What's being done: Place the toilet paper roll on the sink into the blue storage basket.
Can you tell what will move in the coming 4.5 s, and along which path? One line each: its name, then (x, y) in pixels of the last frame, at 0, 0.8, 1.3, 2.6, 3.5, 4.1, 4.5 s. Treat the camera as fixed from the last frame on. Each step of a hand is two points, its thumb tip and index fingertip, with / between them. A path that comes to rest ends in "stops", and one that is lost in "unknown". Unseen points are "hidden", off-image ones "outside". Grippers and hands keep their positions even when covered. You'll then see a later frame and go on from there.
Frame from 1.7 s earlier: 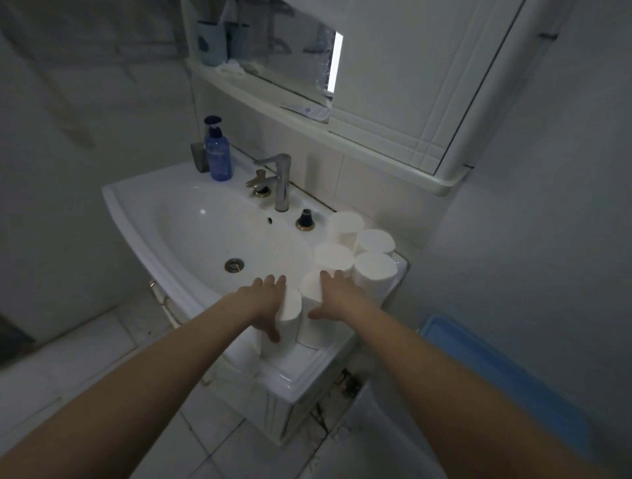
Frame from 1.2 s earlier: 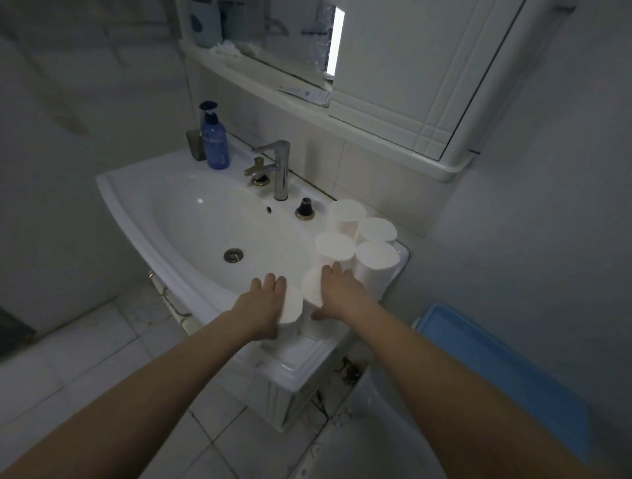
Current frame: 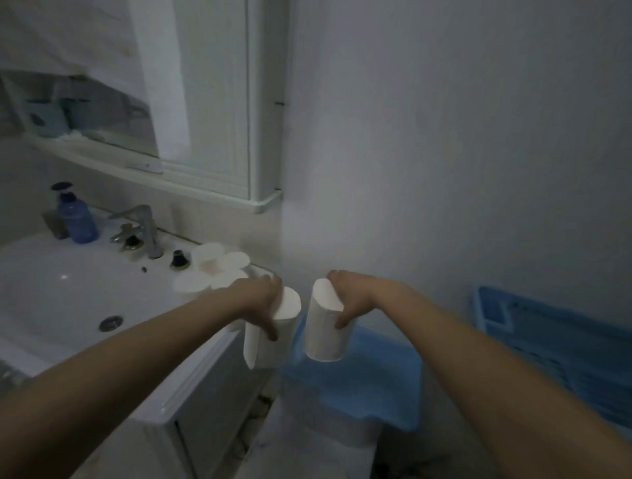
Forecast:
white toilet paper roll: (271, 331) (519, 275) (585, 315) (589, 346) (583, 337) stops
white toilet paper roll: (327, 321) (617, 292) outside (622, 366) outside outside outside
left hand: (279, 338)/(277, 284) (527, 284)/(512, 226) (596, 326)/(576, 273) (607, 359)/(586, 314) (580, 339)/(574, 304) (507, 283)/(504, 262) (366, 245)/(364, 233)
right hand: (334, 325)/(330, 281) outside/(631, 245) outside outside outside (549, 285)/(546, 279) (399, 241)/(399, 237)

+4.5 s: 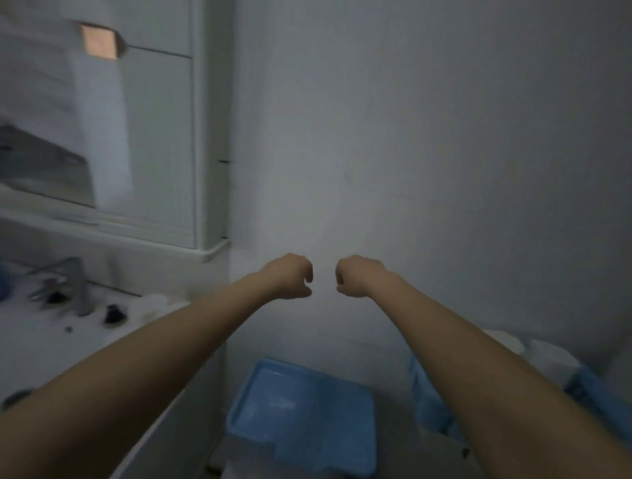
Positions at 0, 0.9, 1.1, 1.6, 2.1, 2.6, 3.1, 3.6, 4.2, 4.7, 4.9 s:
white toilet paper roll: hidden (126, 354) (126, 354) (133, 355) (134, 360) (151, 360) (248, 324) (367, 311) (422, 314) (422, 310) (419, 309)
white toilet paper roll: hidden (164, 350) (164, 350) (170, 354) (174, 358) (210, 357) (301, 322) (441, 310) (483, 329) (475, 330) (476, 331)
left hand: (311, 288)/(310, 276) (113, 328)/(114, 317) (117, 340)/(118, 323) (133, 358)/(137, 316) (129, 369)/(136, 331) (151, 367)/(151, 327) (252, 328)/(251, 287) (375, 324)/(370, 275) (432, 327)/(425, 279) (430, 321)/(423, 277) (426, 320)/(420, 277)
right hand: (341, 283)/(342, 279) (170, 341)/(166, 307) (172, 354)/(162, 317) (180, 351)/(165, 328) (187, 362)/(178, 332) (222, 363)/(218, 327) (310, 328)/(307, 287) (448, 318)/(444, 273) (490, 338)/(492, 298) (479, 334)/(472, 298) (479, 332)/(469, 297)

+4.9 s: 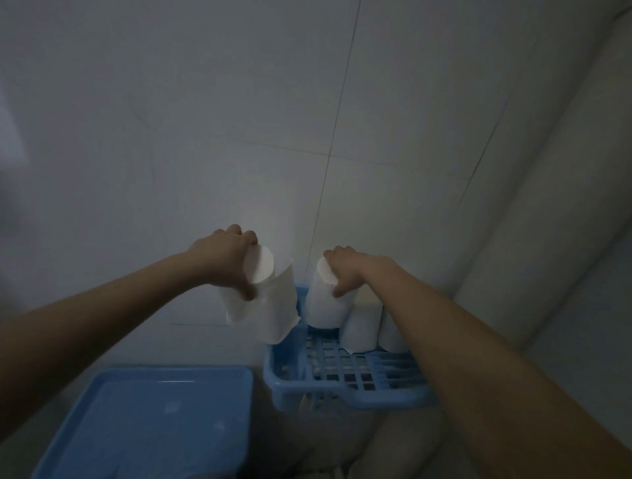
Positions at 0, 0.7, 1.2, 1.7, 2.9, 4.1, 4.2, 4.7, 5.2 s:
white toilet paper roll: (252, 285) (249, 293) (255, 291) (262, 289) (265, 286) (369, 312) (373, 315) (342, 345) (335, 350)
white toilet paper roll: (328, 293) (322, 323) (325, 321) (326, 315) stops
left hand: (256, 299)/(255, 243) (254, 305)/(253, 251) (259, 304)/(258, 249) (264, 303)/(262, 246) (288, 263)/(255, 257) (374, 313)/(360, 250) (375, 320)/(361, 257) (323, 341)/(314, 295) (298, 344)/(291, 315)
right hand: (332, 294)/(326, 254) (328, 323)/(318, 286) (333, 323)/(324, 282) (339, 326)/(326, 280) (289, 291)/(309, 280) (368, 319)/(360, 267) (368, 321)/(363, 271) (345, 354)/(346, 307) (339, 368)/(341, 320)

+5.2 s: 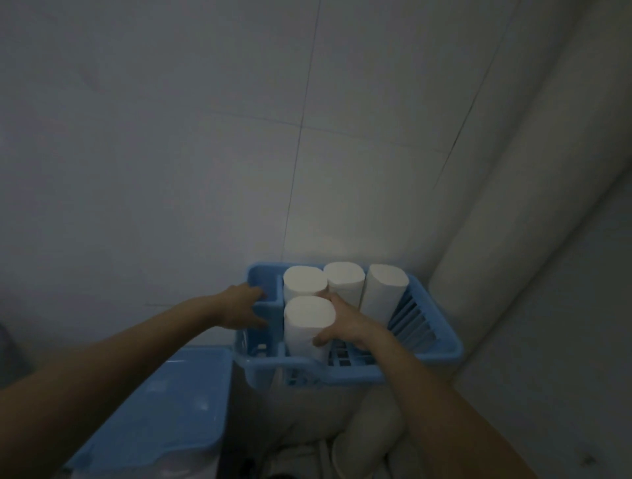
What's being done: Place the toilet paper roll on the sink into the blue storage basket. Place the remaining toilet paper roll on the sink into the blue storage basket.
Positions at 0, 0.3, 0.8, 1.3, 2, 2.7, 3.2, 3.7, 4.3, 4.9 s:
white toilet paper roll: hidden hidden hidden hidden hidden outside outside outside outside (111, 293)
white toilet paper roll: hidden hidden hidden hidden hidden outside outside outside outside (191, 287)
left hand: (269, 322)/(265, 294) (264, 327)/(260, 297) (261, 325)/(261, 296) (225, 298)/(231, 266) outside outside outside outside outside (135, 292)/(127, 230)
right hand: (312, 345)/(317, 298) (312, 344)/(320, 300) (323, 339)/(332, 290) (256, 276)/(265, 249) outside outside outside outside outside (210, 274)/(222, 219)

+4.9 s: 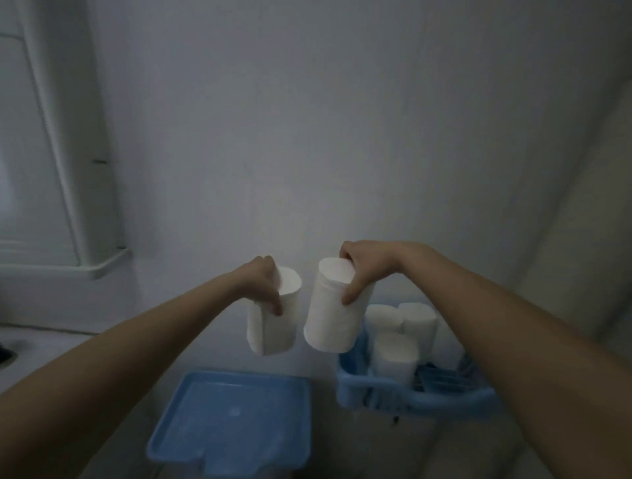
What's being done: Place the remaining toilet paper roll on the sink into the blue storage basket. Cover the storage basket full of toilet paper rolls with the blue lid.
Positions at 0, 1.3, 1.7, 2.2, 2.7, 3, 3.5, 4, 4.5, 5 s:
white toilet paper roll: (274, 311) (464, 345) (445, 351) (440, 361) (439, 363) (439, 361) (432, 359) stops
white toilet paper roll: (336, 306) (510, 314) (498, 328) (482, 358) (474, 368) stops
left hand: (283, 312)/(271, 270) (470, 347)/(447, 302) (450, 359)/(435, 313) (444, 371)/(431, 329) (442, 372)/(431, 329) (440, 368)/(431, 327) (421, 345)/(415, 303) (343, 318)/(341, 304) (219, 346)/(219, 341) (155, 405)/(153, 408)
right hand: (339, 300)/(340, 263) (506, 320)/(521, 286) (498, 333)/(508, 301) (483, 361)/(479, 321) (477, 374)/(473, 333) (480, 376)/(476, 333) (454, 341)/(449, 304) (353, 318)/(353, 297) (242, 354)/(248, 335) (205, 429)/(209, 428)

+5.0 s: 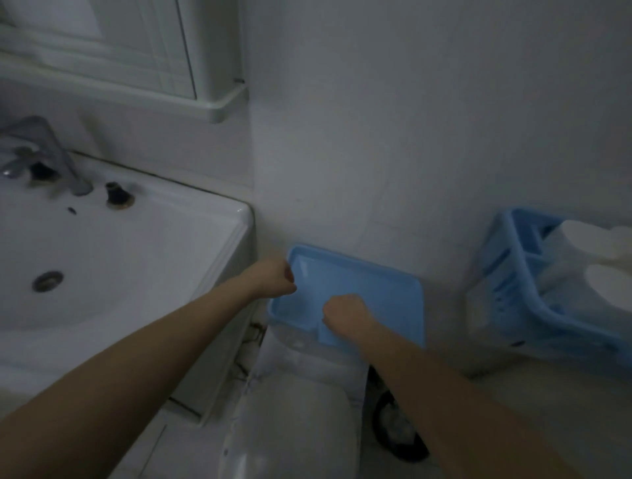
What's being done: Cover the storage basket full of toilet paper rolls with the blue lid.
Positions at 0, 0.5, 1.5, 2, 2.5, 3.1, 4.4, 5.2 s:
blue plastic lid: (351, 299) (352, 303) (370, 283) (372, 222) (529, 125) outside outside (605, 275)
left hand: (292, 286)/(286, 286) (263, 298)/(263, 302) (296, 331)/(297, 335) (353, 310)/(345, 314) (485, 239)/(456, 235) (628, 264)/(568, 284) (537, 271)/(546, 274) (532, 263)/(510, 259)
right hand: (331, 314)/(331, 311) (313, 362)/(316, 347) (344, 294)/(342, 292) (386, 227)/(391, 236) outside outside outside outside

